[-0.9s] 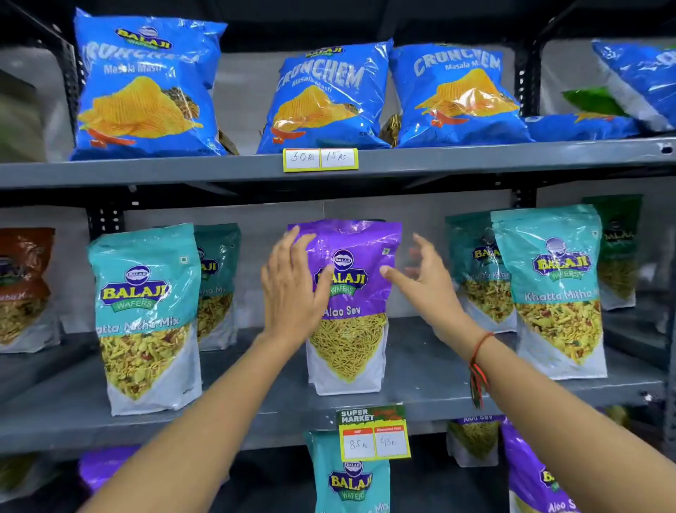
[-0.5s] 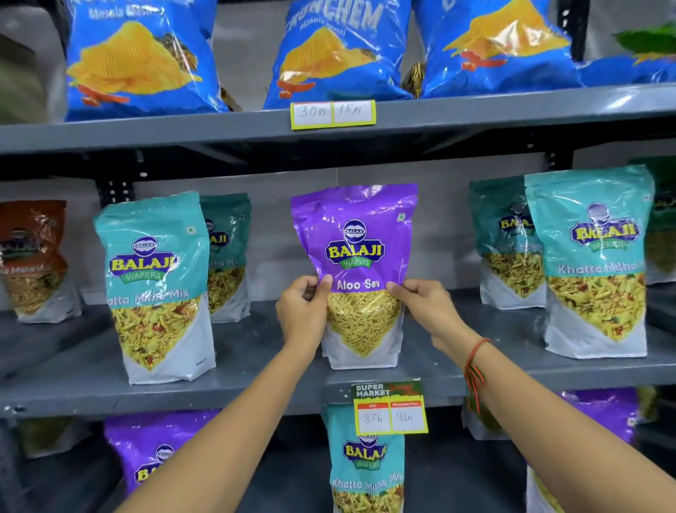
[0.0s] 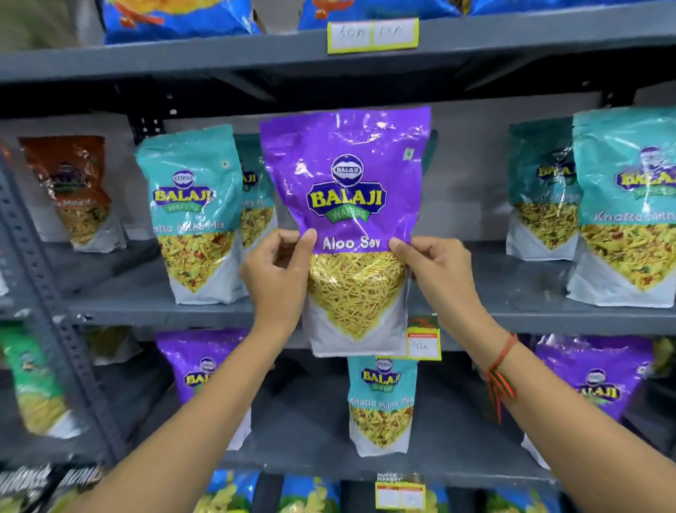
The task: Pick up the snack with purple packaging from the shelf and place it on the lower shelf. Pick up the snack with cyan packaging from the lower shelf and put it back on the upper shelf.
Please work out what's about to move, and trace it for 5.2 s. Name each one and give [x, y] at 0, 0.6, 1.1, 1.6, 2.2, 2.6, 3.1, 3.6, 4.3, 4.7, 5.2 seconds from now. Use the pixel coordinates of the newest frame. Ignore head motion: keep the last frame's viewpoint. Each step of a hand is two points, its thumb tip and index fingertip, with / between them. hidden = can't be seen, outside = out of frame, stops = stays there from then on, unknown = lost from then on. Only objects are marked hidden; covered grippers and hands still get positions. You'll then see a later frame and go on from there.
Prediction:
purple Balaji Aloo Sev pouch: [352, 233] [299, 403] [292, 391] [300, 382] stops
cyan Balaji Khatta Mitha pouch: [381, 400] [381, 400] [381, 400] [381, 400] [386, 398] [406, 462] [409, 256] [388, 223] [391, 223] [402, 221] [406, 210]
left hand: [309, 231]/[311, 243] [267, 406]/[256, 425] [270, 400]/[265, 411] [329, 391]/[323, 387] [363, 392]/[360, 415] [372, 445]/[357, 482] [360, 243]/[346, 280] [351, 200]/[354, 210] [372, 298]/[358, 274] [384, 292]/[366, 270] [289, 319]/[278, 305]
right hand: [391, 237]/[398, 261] [326, 403]/[350, 422] [317, 398]/[328, 416] [356, 389]/[357, 382] [414, 394]/[422, 420] [439, 450]/[464, 484] [462, 235]/[476, 272] [425, 203]/[448, 229] [405, 296]/[409, 262] [414, 293]/[419, 259] [423, 333]/[425, 322]

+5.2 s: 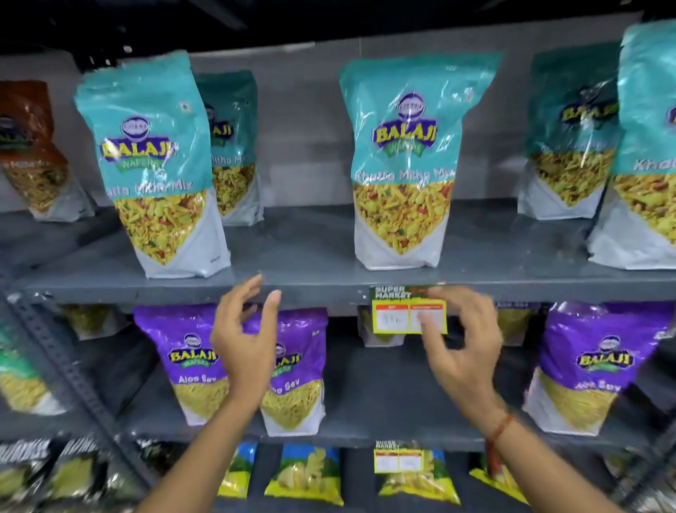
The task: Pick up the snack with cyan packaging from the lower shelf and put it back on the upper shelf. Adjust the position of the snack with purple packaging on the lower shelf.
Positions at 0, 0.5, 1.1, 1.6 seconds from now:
purple Balaji Aloo Sev pouch: [290, 372] [285, 369] [360, 366] [387, 366]
left hand: [274, 294]/[261, 278] [283, 429]/[269, 406] [351, 417]/[341, 398] [379, 413]/[365, 393]
right hand: [429, 308]/[432, 295] [313, 425]/[324, 391] [380, 419]/[386, 393] [406, 416]/[410, 392]

